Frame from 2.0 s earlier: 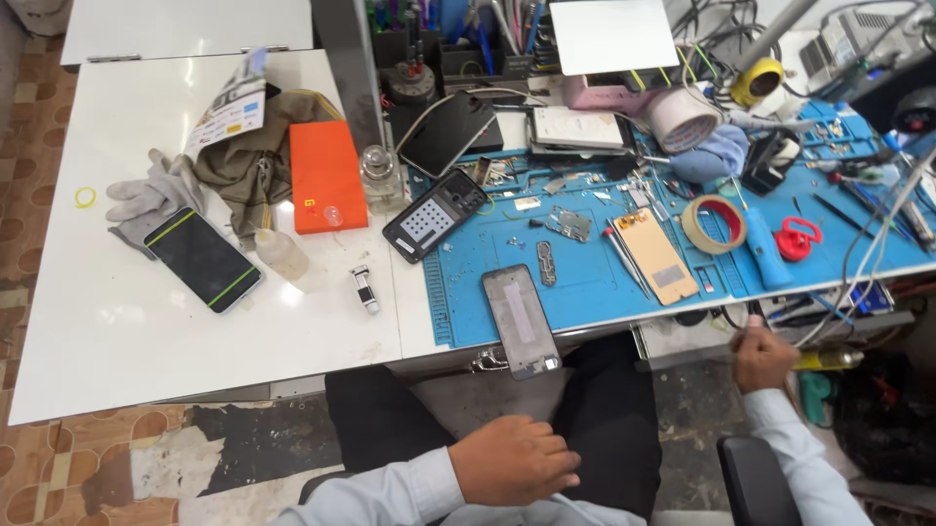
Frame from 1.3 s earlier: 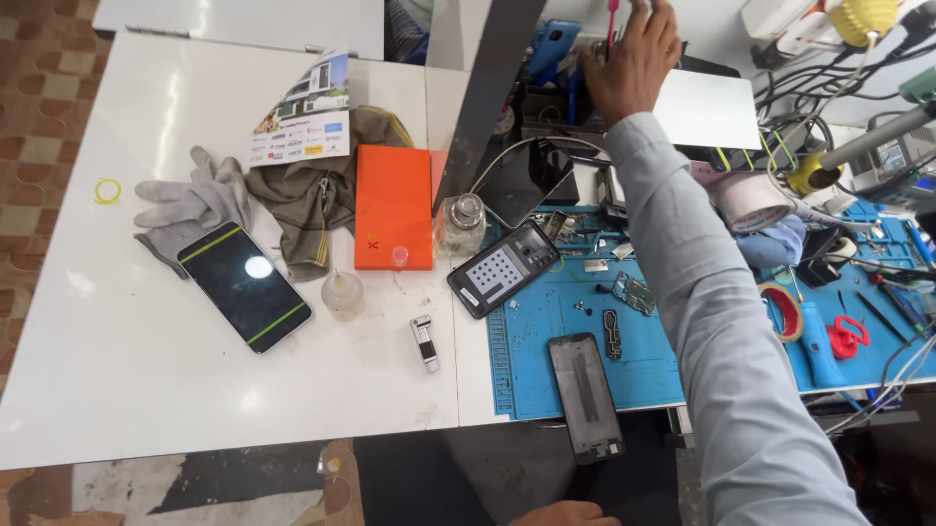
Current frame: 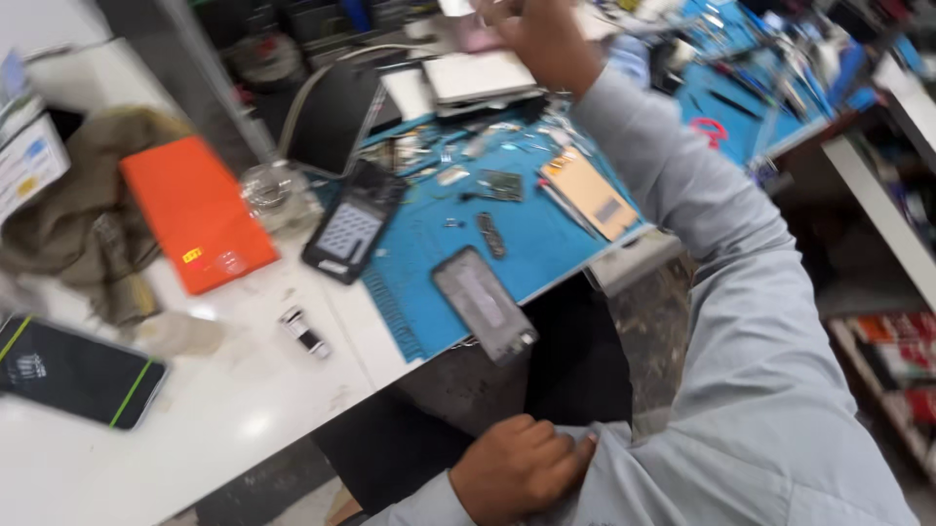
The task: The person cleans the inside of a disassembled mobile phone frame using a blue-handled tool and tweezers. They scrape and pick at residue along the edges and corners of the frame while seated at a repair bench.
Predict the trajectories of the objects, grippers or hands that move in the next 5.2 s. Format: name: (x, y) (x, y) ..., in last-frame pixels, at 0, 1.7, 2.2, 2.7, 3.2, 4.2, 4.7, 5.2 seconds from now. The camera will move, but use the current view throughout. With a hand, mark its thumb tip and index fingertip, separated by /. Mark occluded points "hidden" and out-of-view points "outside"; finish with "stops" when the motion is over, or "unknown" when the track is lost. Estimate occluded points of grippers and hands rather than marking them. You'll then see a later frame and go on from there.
gray workbench drawer: (651, 256) hidden hidden hidden hidden hidden (735, 219) (697, 223)
left hand: (577, 471)/(576, 453) (559, 391)/(567, 384) (559, 390)/(560, 382) (560, 380)/(567, 372) (561, 375)/(559, 375) (557, 420)/(559, 408) (581, 423)/(579, 405) (608, 403)/(602, 396)
right hand: (488, 48)/(490, 40) outside unknown

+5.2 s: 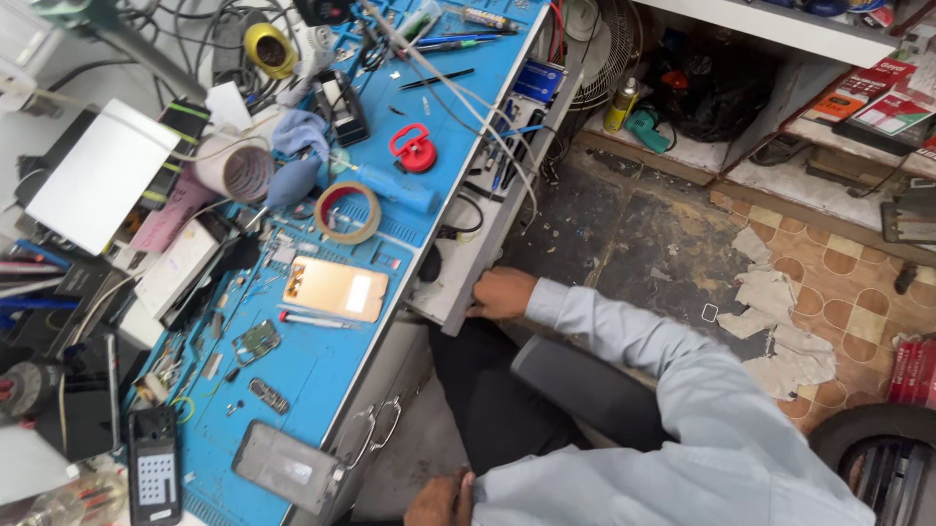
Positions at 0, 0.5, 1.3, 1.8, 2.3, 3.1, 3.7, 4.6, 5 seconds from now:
gray disassembled phone frame: (288, 466) (288, 466) (288, 466) (288, 466) (288, 466) (291, 414) (304, 410) (301, 420) (295, 421)
blue-handled scraper brush: hidden hidden hidden hidden hidden (288, 334) (262, 381) (285, 398) (250, 393)
gray workbench drawer: (505, 197) (488, 181) (488, 181) (488, 181) (488, 181) (488, 181) (488, 181) hidden hidden
left hand: (471, 473)/(464, 467) (511, 414)/(507, 422) (482, 458)/(471, 453) (447, 427)/(437, 411) (414, 429)/(412, 414) (275, 474)/(266, 448) (282, 465)/(278, 445) (263, 464)/(255, 439) (252, 463)/(247, 438)
right hand: (467, 317)/(480, 304) (508, 299)/(488, 260) (506, 57)/(505, 66) unknown

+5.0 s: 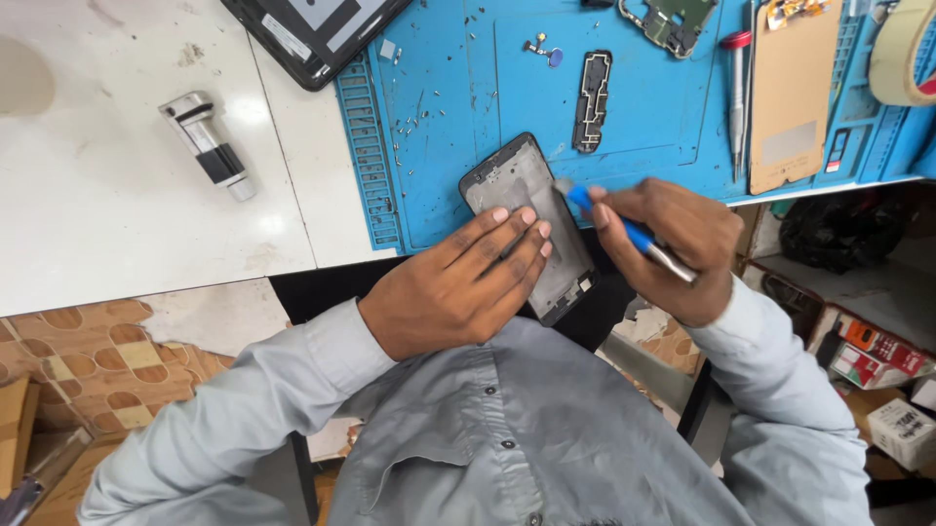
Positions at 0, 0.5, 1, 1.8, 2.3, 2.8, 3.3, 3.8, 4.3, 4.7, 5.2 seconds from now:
blue-handled scraper brush: (626, 229) (613, 197) (598, 187) (625, 228) (622, 251) (625, 287) (607, 274) (623, 286) (630, 289) (619, 259) (590, 209)
left hand: (516, 278)/(537, 243) (516, 267)/(533, 235) (515, 276)/(530, 238) (511, 267)/(526, 233) (511, 267)/(524, 239) (509, 274)/(523, 247) (510, 271)/(526, 242) (506, 272)/(521, 247) (508, 271)/(490, 268) (509, 273)/(490, 271) (513, 274)/(498, 265)
right hand: (593, 204)/(601, 202) (573, 172)/(578, 168) (582, 175)/(584, 165) (572, 187)/(584, 190) (606, 241)/(609, 228) (599, 252)/(601, 243) (598, 264)/(598, 247) (592, 255)/(591, 234) (585, 250)/(593, 245) (585, 228)/(591, 223) (574, 200)/(583, 198)

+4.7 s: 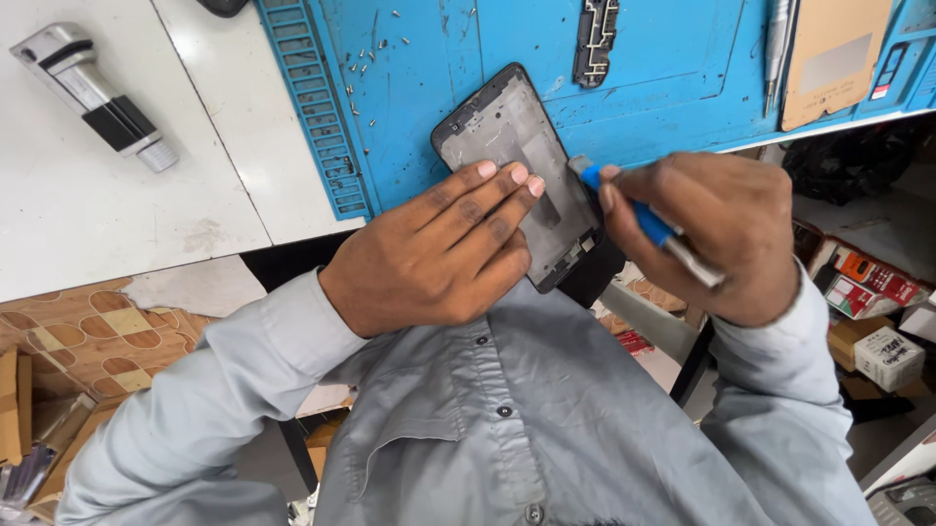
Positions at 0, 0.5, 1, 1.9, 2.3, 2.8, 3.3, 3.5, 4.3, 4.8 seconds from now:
gray disassembled phone frame: (518, 177) (520, 176) (521, 176) (514, 173) (503, 167) (500, 163) (497, 161) stops
blue-handled scraper brush: (646, 221) (612, 161) (627, 167) (660, 188) (701, 224) (646, 233) (639, 221) (635, 215) (611, 216) (617, 208)
left hand: (515, 241)/(492, 238) (519, 241)/(501, 232) (528, 242)/(503, 233) (519, 235)/(506, 223) (502, 236)/(527, 191) (503, 233)/(526, 188) (497, 233)/(516, 189) (495, 235)/(514, 186) (493, 226)/(509, 183) (492, 227)/(506, 182)
right hand: (605, 184)/(613, 179) (592, 150)/(604, 148) (582, 120)/(602, 131) (592, 154)/(609, 156) (664, 205)/(675, 180) (609, 194)/(620, 185) (596, 187)/(605, 185) (594, 176)/(604, 176) (580, 183)/(596, 186) (563, 175)/(561, 158)

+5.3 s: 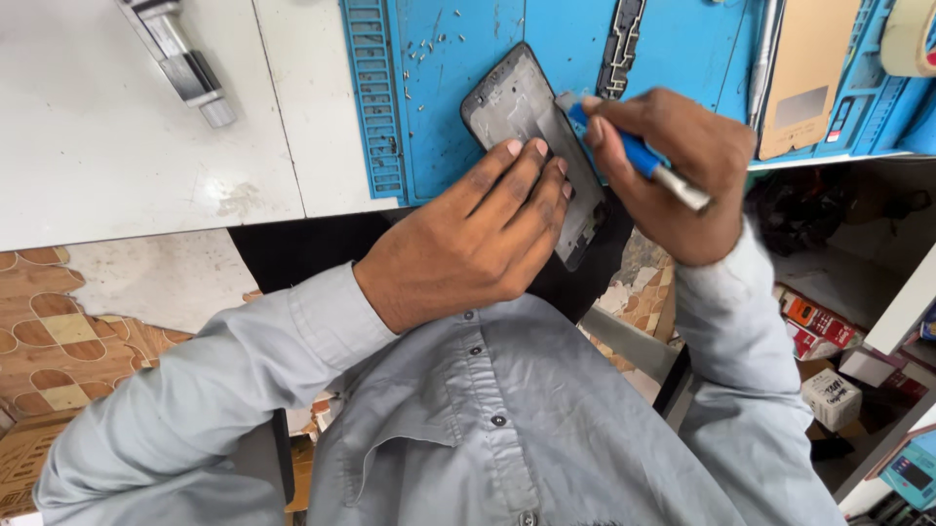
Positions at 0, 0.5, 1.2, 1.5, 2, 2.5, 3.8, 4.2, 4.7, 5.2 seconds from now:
gray disassembled phone frame: (534, 155) (537, 150) (527, 144) (524, 145) (523, 152) (530, 179) (532, 162) stops
blue-handled scraper brush: (636, 152) (651, 132) (669, 157) (668, 200) (724, 214) (730, 161) (674, 229) (660, 197) (612, 126) (646, 145)
left hand: (529, 220)/(547, 174) (532, 216)/(545, 171) (522, 210)/(537, 167) (528, 210)/(545, 172) (526, 214)/(549, 177) (532, 215)/(555, 194) (547, 225)/(566, 187) stops
right hand: (608, 138)/(607, 125) (596, 104)/(603, 94) (607, 129)/(612, 126) (617, 175)/(613, 163) (682, 181)/(669, 175) (691, 152)/(700, 119) (631, 204)/(629, 168) (632, 191)/(626, 156) (578, 122)/(569, 80) (589, 130)/(577, 100)

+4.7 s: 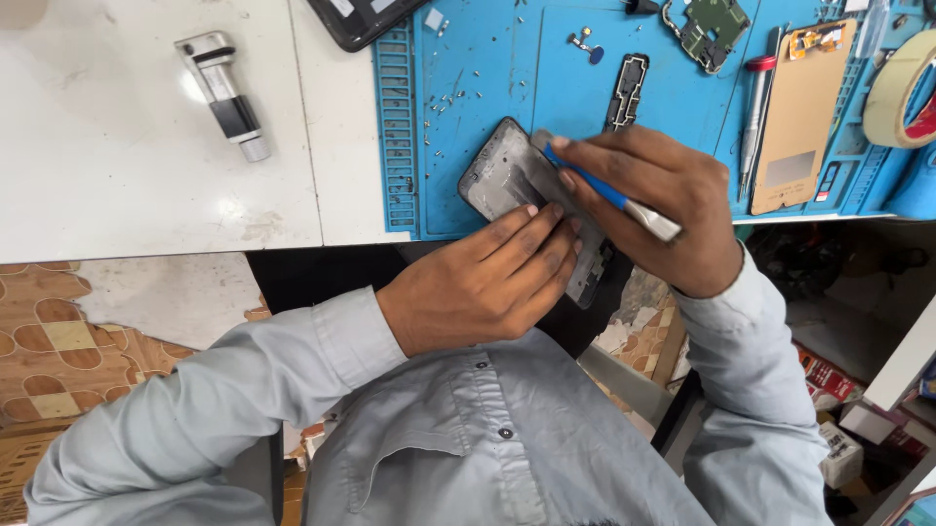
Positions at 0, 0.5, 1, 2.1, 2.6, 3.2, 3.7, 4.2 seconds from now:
gray disassembled phone frame: (537, 212) (536, 213) (527, 217) (516, 233) (486, 263) (479, 255) stops
blue-handled scraper brush: (605, 188) (637, 209) (669, 278) (633, 304) (657, 243) (619, 263) (611, 249) (662, 218)
left hand: (545, 275)/(564, 239) (540, 275)/(561, 241) (530, 277)/(555, 245) (529, 293)/(476, 138) (502, 326)/(457, 236) (494, 324)/(451, 239) (495, 326)/(456, 237) (500, 322)/(458, 242)
right hand: (575, 182)/(567, 145) (584, 191)/(573, 163) (633, 263)/(626, 235) (588, 292)/(603, 272) (617, 235)/(618, 200) (578, 233)/(593, 223) (571, 222)/(585, 203) (624, 204)/(633, 189)

